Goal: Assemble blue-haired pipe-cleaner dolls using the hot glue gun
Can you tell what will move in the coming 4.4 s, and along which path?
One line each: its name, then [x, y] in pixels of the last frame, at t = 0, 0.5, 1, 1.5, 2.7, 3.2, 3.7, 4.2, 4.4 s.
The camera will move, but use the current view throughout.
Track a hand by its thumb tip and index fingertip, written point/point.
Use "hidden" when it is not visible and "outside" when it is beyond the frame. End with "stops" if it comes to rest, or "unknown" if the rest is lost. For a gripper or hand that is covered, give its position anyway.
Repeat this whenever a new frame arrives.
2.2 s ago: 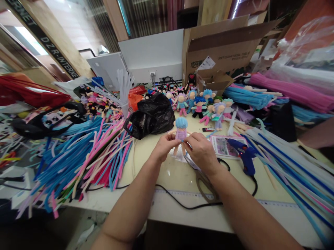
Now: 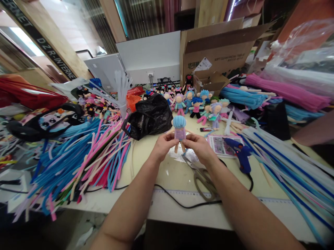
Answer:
blue-haired doll in lilac dress: [180, 133] [180, 132] [176, 130] [182, 134] [181, 132] [172, 127] [177, 129] stops
left hand: [182, 140]/[182, 135] [182, 140]/[181, 135] [178, 138]/[177, 133] [183, 141]/[179, 139] [181, 138]/[179, 139] [174, 133]/[172, 134] [182, 138]/[180, 133] [178, 135]/[179, 132] [178, 135]/[179, 135]
right hand: [182, 141]/[182, 142] [182, 141]/[181, 141] [187, 138]/[185, 134] [186, 136]/[188, 136] [189, 134]/[190, 135] [192, 130]/[195, 137] [184, 136]/[182, 137] [184, 135]/[182, 139] [182, 138]/[183, 139]

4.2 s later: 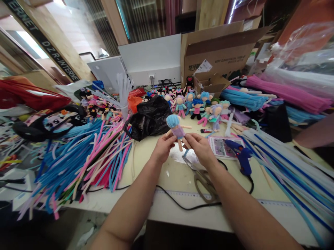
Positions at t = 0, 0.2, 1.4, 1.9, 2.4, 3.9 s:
blue-haired doll in lilac dress: [177, 131] [177, 132] [177, 133] [177, 136] [168, 143] [171, 144]
left hand: [179, 136]/[179, 133] [179, 136]/[179, 136] [175, 135]/[179, 134] [176, 137]/[178, 135] [168, 138]/[169, 137] [178, 143]/[175, 145]
right hand: [185, 136]/[183, 141] [183, 140]/[183, 141] [184, 136]/[182, 142] [189, 134]/[186, 136] [182, 141]/[183, 141] [187, 156]/[179, 142]

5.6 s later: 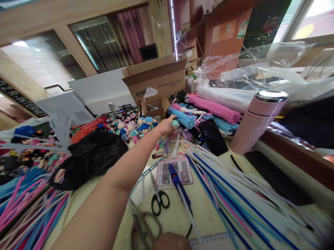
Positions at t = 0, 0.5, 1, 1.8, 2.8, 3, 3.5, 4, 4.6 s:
left hand: [174, 130]/[177, 118] [173, 129]/[173, 121] [169, 122]/[170, 117] [77, 230]/[79, 230] [110, 220]/[111, 224] [112, 219]/[111, 225] [98, 207]/[107, 205] [111, 184]/[109, 187] [100, 177]/[100, 179]

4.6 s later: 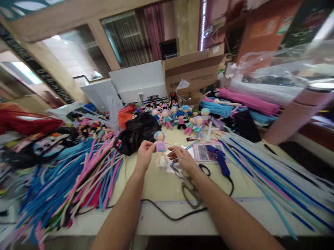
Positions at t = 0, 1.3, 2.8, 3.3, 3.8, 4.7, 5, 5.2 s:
left hand: [155, 144]/[152, 147] [162, 152]/[165, 146] [164, 156]/[165, 148] [164, 155]/[165, 146] [163, 155]/[165, 147] [163, 157]/[165, 149] [159, 157]/[164, 146] [159, 155]/[163, 146]
right hand: [170, 148]/[167, 151] [167, 152]/[169, 154] [163, 156]/[163, 150] [163, 156]/[163, 153] [162, 156]/[163, 149] [165, 159]/[165, 156] [162, 158]/[163, 153] [161, 158]/[161, 152]

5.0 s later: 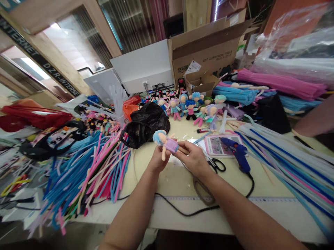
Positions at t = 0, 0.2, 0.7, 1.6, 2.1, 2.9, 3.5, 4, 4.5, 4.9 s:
left hand: [170, 152]/[174, 139] [170, 150]/[173, 138] [173, 150]/[175, 143] [172, 147]/[177, 140] [168, 147]/[173, 137] [172, 145]/[176, 145] stops
right hand: [174, 152]/[174, 146] [173, 153]/[171, 145] [175, 153]/[173, 149] [177, 151]/[175, 147] [176, 150]/[175, 143] [178, 151]/[177, 150] [179, 152]/[177, 153] [178, 149]/[177, 150] [179, 149]/[179, 149] [179, 149]/[181, 149]

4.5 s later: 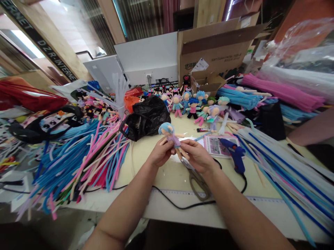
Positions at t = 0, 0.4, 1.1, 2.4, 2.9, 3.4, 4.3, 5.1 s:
left hand: [174, 141]/[176, 140] [176, 141]/[176, 139] [176, 140]/[176, 139] [173, 137]/[178, 141] [174, 140]/[176, 143] [177, 146]/[176, 146] [174, 147]/[171, 148] [176, 142]/[176, 145]

